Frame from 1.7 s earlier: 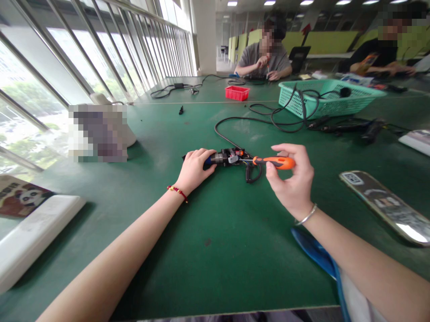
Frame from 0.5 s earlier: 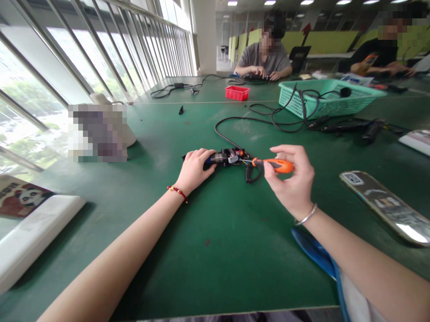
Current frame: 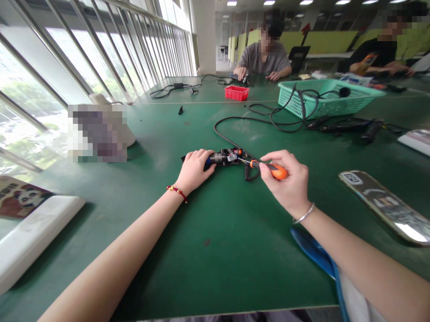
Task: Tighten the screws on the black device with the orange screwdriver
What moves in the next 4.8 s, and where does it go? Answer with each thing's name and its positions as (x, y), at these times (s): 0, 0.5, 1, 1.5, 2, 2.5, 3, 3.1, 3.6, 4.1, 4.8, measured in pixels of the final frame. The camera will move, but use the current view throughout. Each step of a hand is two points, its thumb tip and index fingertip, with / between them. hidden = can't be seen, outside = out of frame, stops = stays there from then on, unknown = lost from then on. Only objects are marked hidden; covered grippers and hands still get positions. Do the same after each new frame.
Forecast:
orange-handled screwdriver: (267, 167) (266, 166) (264, 160) (265, 165) (258, 166) (256, 164) (256, 169) (256, 168) (256, 163) (253, 165) (241, 181)
black corded device: (217, 158) (217, 159) (217, 158) (217, 158) (208, 156) (207, 156) (208, 156) (207, 156) (207, 155) (205, 156) (162, 153)
left hand: (215, 165)/(216, 155) (216, 163)/(214, 155) (217, 163)/(216, 155) (217, 163)/(216, 155) (203, 158)/(209, 147) (201, 158)/(207, 147) (201, 158)/(207, 148) (201, 158)/(207, 148) (202, 159)/(207, 148) (205, 161)/(207, 153) (168, 157)/(159, 154)
right hand: (260, 166)/(263, 164) (259, 167)/(261, 163) (260, 169)/(265, 152) (259, 167)/(262, 157) (254, 168)/(257, 159) (254, 168)/(258, 155) (251, 170)/(254, 163) (253, 169)/(255, 158) (255, 169)/(258, 155) (253, 174)/(250, 164) (241, 187)/(232, 183)

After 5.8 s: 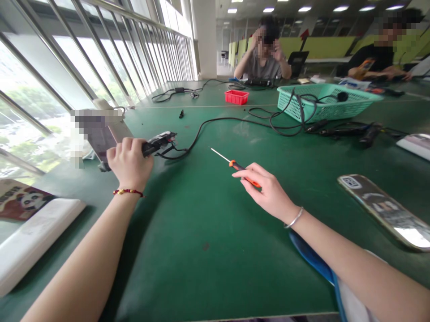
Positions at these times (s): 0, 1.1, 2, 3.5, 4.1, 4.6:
orange-handled screwdriver: (241, 171) (255, 162) (246, 166) stops
black corded device: (146, 148) (231, 168) (227, 168) stops
left hand: (149, 151)/(146, 145) (155, 161)/(159, 153) (217, 179)/(221, 181) (228, 173)/(230, 172) (220, 181)/(220, 179) (230, 178)/(232, 177)
right hand: (243, 182)/(233, 178) (245, 180)/(248, 163) (244, 181)/(241, 168) stops

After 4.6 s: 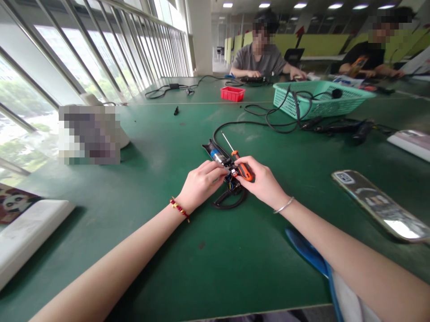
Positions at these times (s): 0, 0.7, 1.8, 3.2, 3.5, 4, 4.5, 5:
orange-handled screwdriver: (241, 164) (241, 163) (259, 167) (264, 166) (261, 160) (262, 168) stops
black corded device: (223, 164) (224, 165) (208, 160) (212, 164) stops
left hand: (226, 176)/(228, 175) (209, 165)/(221, 151) (207, 166)/(205, 158) (213, 169)/(213, 160) (213, 170)/(216, 157) stops
right hand: (238, 178)/(236, 166) (241, 172)/(239, 159) (255, 167)/(258, 169) (260, 164)/(268, 150) (262, 167)/(271, 146) (257, 168)/(263, 156) (255, 169)/(259, 162) (256, 169)/(261, 157)

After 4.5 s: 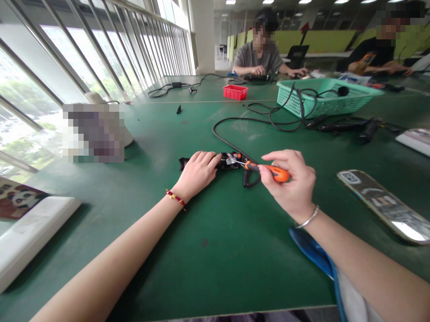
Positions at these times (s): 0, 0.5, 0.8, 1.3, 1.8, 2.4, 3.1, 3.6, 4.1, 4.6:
orange-handled screwdriver: (265, 170) (266, 168) (265, 170) (264, 169) (260, 163) (261, 169) (261, 158) (263, 164) (263, 168) (261, 167)
left hand: (215, 168)/(222, 156) (215, 169)/(221, 156) (215, 169)/(221, 156) (215, 169)/(222, 157) (214, 166)/(221, 157) (212, 165)/(212, 152) stops
right hand: (259, 167)/(263, 160) (260, 168)/(265, 155) (258, 168)/(261, 161) (257, 170)/(262, 158) (257, 171)/(266, 150) (255, 169)/(259, 160) (260, 167)/(272, 145) (259, 167)/(263, 156) (257, 166)/(262, 160) (257, 169)/(262, 156)

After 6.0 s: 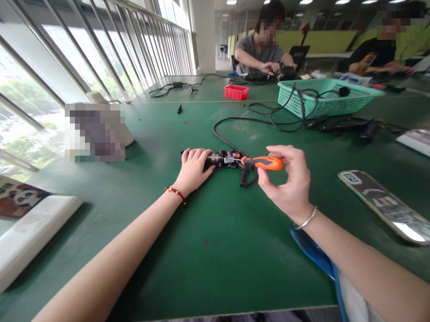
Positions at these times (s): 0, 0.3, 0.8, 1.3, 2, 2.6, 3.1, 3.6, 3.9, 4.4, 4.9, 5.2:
orange-handled screwdriver: (260, 162) (260, 162) (260, 163) (261, 171) (260, 161) (261, 171) (261, 170) (260, 165) (260, 172) (260, 171) (260, 166) (262, 170)
right hand: (258, 171)/(264, 152) (258, 171)/(265, 152) (258, 172)/(264, 153) (256, 170)/(260, 161) (259, 171)/(267, 150) (256, 170)/(259, 162) (256, 170)/(258, 165) (257, 171)/(262, 157) (256, 171)/(258, 168) (256, 172)/(258, 164) (257, 171)/(257, 161) (258, 167)/(255, 173)

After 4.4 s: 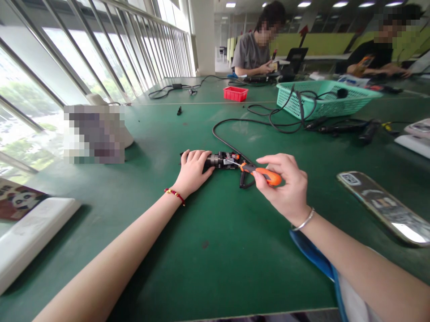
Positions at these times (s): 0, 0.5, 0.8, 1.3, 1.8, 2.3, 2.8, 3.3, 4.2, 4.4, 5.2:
orange-handled screwdriver: (259, 173) (259, 168) (262, 172) (270, 169) (267, 161) (267, 161) (266, 164) (268, 169) (267, 170) (265, 162) (265, 163)
right hand: (255, 173)/(258, 165) (256, 173)/(256, 162) (258, 169)/(255, 175) (268, 163)/(262, 170) (265, 167)/(273, 146) (263, 168)/(270, 148) (261, 168)/(265, 154) (260, 166)/(264, 158) (260, 167)/(263, 162) (262, 169)/(267, 150) (261, 169)/(267, 150)

